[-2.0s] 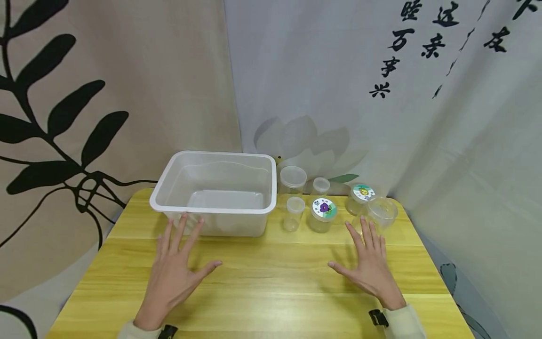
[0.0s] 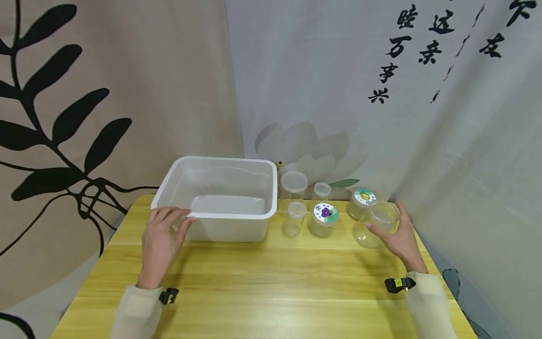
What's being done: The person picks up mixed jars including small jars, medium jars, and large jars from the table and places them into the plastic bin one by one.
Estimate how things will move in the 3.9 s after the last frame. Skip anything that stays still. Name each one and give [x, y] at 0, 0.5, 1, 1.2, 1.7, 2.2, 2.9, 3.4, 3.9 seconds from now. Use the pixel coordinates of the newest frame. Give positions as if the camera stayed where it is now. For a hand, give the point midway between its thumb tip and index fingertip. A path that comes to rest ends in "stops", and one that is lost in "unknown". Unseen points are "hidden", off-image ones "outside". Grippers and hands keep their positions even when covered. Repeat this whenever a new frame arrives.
large clear jar: [377, 224] [376, 224] [376, 224] [376, 224] [374, 225] [374, 225] [371, 219] [366, 213] [357, 206]
right hand: [379, 211] [378, 213] [378, 214] [378, 214] [377, 216] [377, 214] [372, 211] [366, 205] [356, 199]

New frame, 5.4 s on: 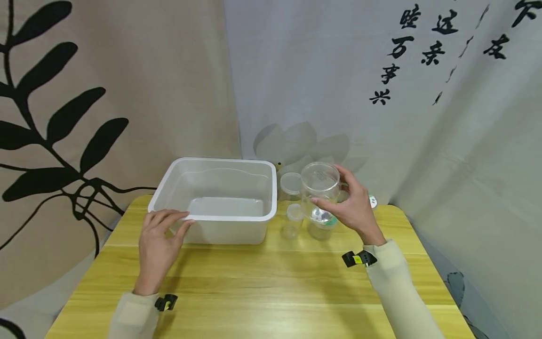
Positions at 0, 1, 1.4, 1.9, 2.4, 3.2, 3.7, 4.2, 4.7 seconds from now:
large clear jar: [321, 193] [294, 177] [278, 171] [255, 168] [238, 202] stops
right hand: [317, 183] [288, 166] [270, 161] [245, 162] [234, 171] [258, 177] [270, 182] [287, 189] [302, 194]

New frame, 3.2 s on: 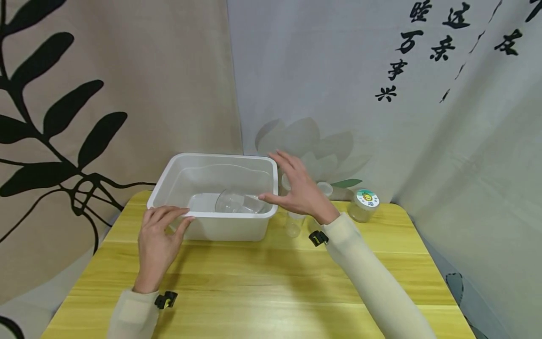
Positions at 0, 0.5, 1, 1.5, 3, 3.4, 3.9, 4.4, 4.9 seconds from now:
left hand: [187, 215] [186, 216] [186, 215] [185, 215] [185, 229] [186, 216] stops
right hand: [260, 175] [272, 180] [290, 187] [305, 192] [326, 218] stops

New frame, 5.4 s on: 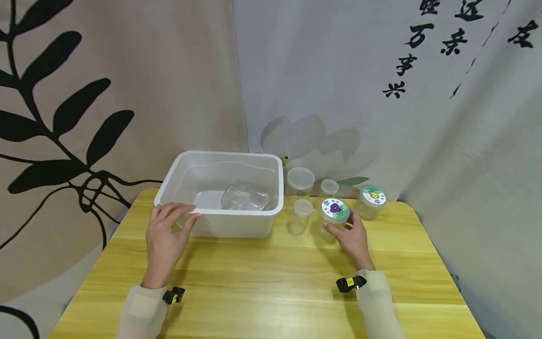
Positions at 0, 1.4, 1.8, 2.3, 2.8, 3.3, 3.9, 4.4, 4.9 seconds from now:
medium jar with purple grape label lid: [333, 217] [328, 200] [326, 195] [316, 187] [299, 180] [287, 177] [269, 175] [252, 193] [218, 205]
right hand: [329, 214] [325, 198] [322, 191] [311, 183] [293, 177] [280, 174] [262, 174] [251, 176] [257, 172]

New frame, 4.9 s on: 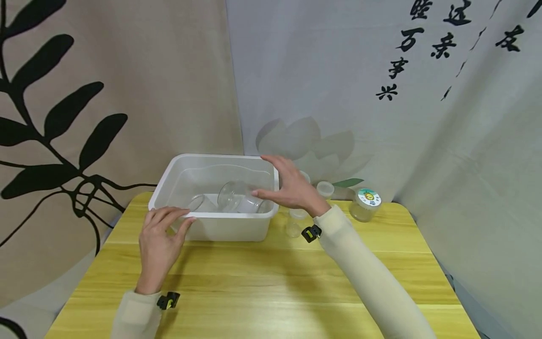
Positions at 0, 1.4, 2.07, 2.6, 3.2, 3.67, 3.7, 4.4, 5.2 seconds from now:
right hand: [252, 174] [289, 187] [298, 201] [293, 211] [291, 217] [290, 218] [290, 218] [291, 215] [292, 209]

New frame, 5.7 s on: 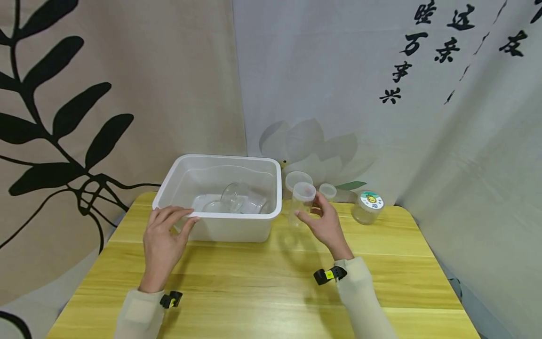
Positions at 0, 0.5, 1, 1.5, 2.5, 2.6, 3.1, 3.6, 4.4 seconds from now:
small clear jar with translucent lid: [302, 204] [301, 193] [293, 184] [284, 175] [258, 169] [255, 168] [243, 165] [209, 197] [209, 197]
right hand: [295, 202] [294, 191] [285, 181] [276, 172] [250, 168] [247, 167] [234, 168] [225, 164] [242, 160]

